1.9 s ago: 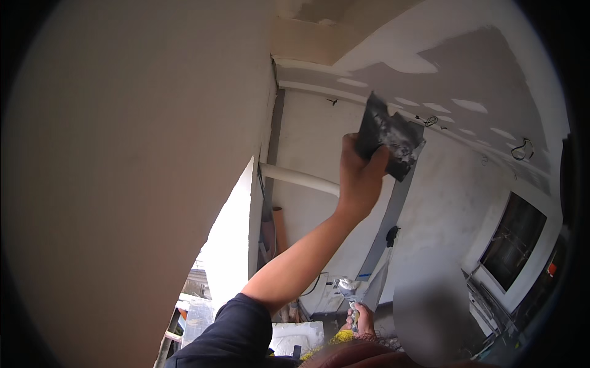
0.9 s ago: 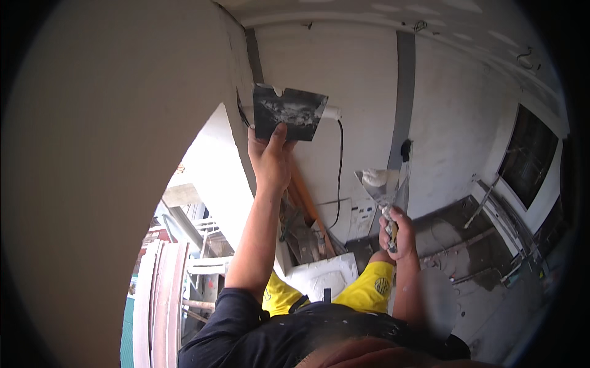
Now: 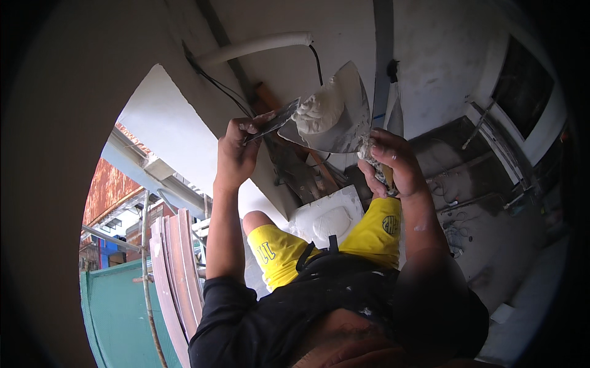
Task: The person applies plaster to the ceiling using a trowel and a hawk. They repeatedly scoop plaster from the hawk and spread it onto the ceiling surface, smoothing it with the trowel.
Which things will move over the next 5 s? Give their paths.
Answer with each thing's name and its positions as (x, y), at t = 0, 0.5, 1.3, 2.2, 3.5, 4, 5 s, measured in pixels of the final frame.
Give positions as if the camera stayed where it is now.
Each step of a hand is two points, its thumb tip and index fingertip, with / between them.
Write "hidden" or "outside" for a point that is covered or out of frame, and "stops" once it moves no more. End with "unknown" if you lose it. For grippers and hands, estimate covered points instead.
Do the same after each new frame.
dark rectangular plastering blade: (275, 122) (309, 154) (293, 140) hidden hidden hidden hidden
putty knife with yellow handle: (343, 127) (348, 130) (377, 134) (385, 123) (385, 131) (385, 131) (380, 136)
left hand: (257, 134)/(250, 131) (292, 155)/(297, 151) (275, 143)/(278, 134) unknown
right hand: (375, 148)/(365, 156) (353, 156)/(353, 152) (371, 155)/(373, 157) (370, 141)/(373, 143) (371, 149)/(373, 152) (371, 150)/(373, 152) (367, 154)/(369, 158)

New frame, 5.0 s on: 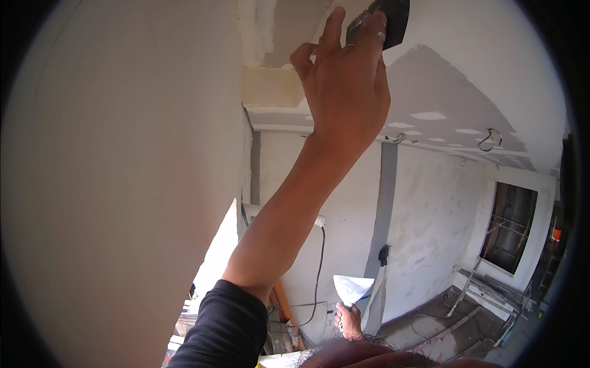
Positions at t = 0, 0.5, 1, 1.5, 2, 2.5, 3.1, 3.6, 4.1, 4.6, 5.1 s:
dark rectangular plastering blade: (385, 20) (318, 89) (294, 187) (307, 233) (305, 246) (317, 241) (310, 3) outside outside outside outside
putty knife with yellow handle: (351, 293) (350, 287) (359, 245) (347, 238) (363, 231) (342, 234) (351, 247) (350, 256) stops
left hand: (370, 39)/(374, 11) (306, 122)/(307, 117) (284, 201)/(289, 190) (288, 244)/(304, 230) (288, 241)/(293, 234) (302, 237)/(309, 226) (306, 18)/(305, 6) outside outside outside outside
right hand: (338, 304)/(340, 308) (340, 300)/(339, 301) (376, 259)/(367, 268) (366, 248)/(361, 262) (359, 254)/(359, 251) (350, 253)/(351, 237) (349, 264)/(352, 258) (347, 272)/(352, 268) (346, 272)/(351, 275) (345, 272)/(350, 273) (343, 273)/(347, 272)

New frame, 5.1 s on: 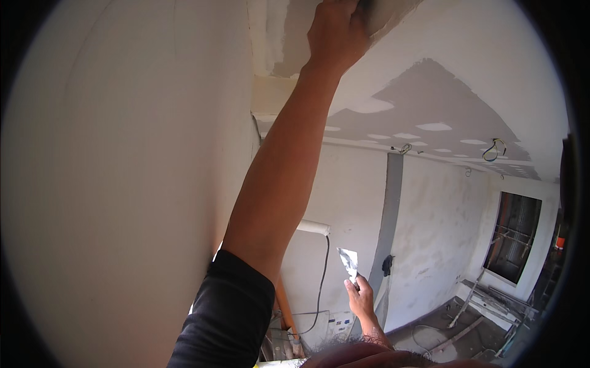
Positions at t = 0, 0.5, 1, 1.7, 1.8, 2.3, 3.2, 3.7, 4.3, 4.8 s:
dark rectangular plastering blade: (366, 6) (374, 9) (390, 30) hidden hidden hidden (338, 5) (348, 7) (358, 9) (377, 21)
left hand: (356, 5)/outside (362, 18)/outside (378, 62)/(383, 36) (322, 7)/outside (326, 6)/outside (340, 9)/(340, 3) (335, 8)/outside (340, 1)/outside (352, 7)/outside (368, 36)/(370, 16)

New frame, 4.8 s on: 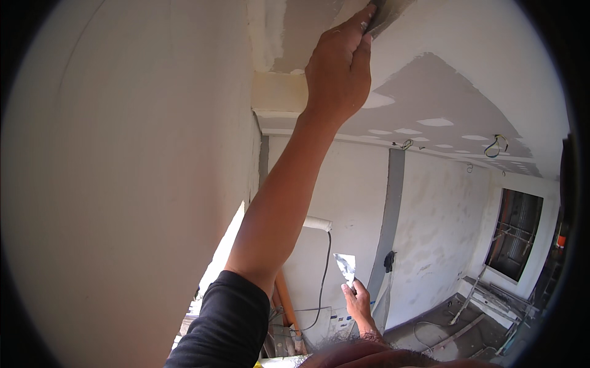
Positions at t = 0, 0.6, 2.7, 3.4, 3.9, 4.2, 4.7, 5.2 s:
dark rectangular plastering blade: (374, 14) (382, 48) (289, 182) (326, 7) (330, 6) (333, 6) (341, 8) (360, 19)
putty knife with yellow handle: (347, 270) (346, 270) (365, 246) (360, 271) stops
left hand: (365, 30)/(366, 9) (352, 84)/(366, 51) (280, 198)/(283, 183) (320, 15)/(321, 4) (324, 11)/outside (326, 9)/outside (336, 13)/outside (343, 39)/(352, 22)
right hand: (345, 286)/(348, 286) (344, 286)/(348, 289) (374, 258)/(365, 264) (365, 279)/(359, 282) (364, 278)/(359, 283) unknown

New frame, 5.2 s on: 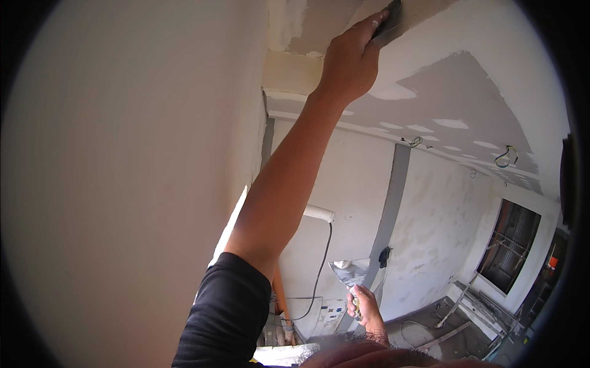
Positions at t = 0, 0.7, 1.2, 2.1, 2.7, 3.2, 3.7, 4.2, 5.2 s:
dark rectangular plastering blade: (389, 18) (354, 5) (366, 15) (376, 13) (384, 11) (400, 23) (385, 50) (300, 196) (309, 251)
putty knife with yellow handle: (351, 276) (351, 276) (353, 278) (349, 276) (348, 278) (347, 278) (346, 277) (355, 264) (348, 263)
left hand: (367, 41)/(379, 21) (344, 8)/outside (356, 13)/outside outside (374, 8)/outside (378, 49)/(389, 23) (360, 78)/(374, 48) (286, 210)/(291, 192) (297, 263)/(305, 250)
right hand: (356, 286)/(351, 290) (355, 287)/(351, 291) (357, 289)/(352, 292) (353, 287)/(350, 291) (354, 289)/(349, 292) (352, 288)/(348, 292) (352, 288)/(348, 292) (369, 279)/(354, 281) (362, 279)/(353, 286)

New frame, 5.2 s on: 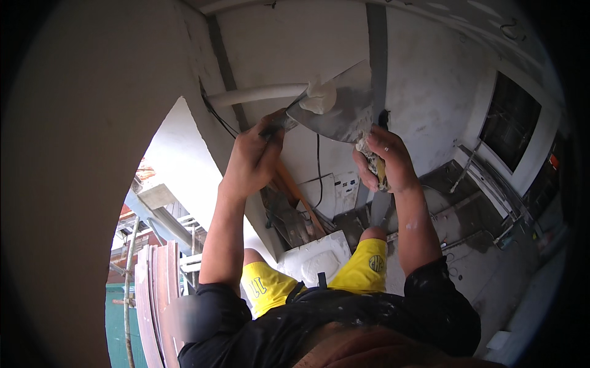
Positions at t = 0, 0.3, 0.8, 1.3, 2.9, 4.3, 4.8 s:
dark rectangular plastering blade: (288, 114) (275, 99) outside hidden hidden hidden hidden
putty knife with yellow handle: (346, 115) (361, 110) (374, 114) (367, 117) hidden (359, 118) (361, 118)
left hand: (276, 135)/(282, 116) (257, 124)/(261, 112) outside unknown
right hand: (372, 135)/(362, 148) (384, 128)/(365, 135) (391, 133)/(377, 137) (384, 135)/(369, 138) unknown

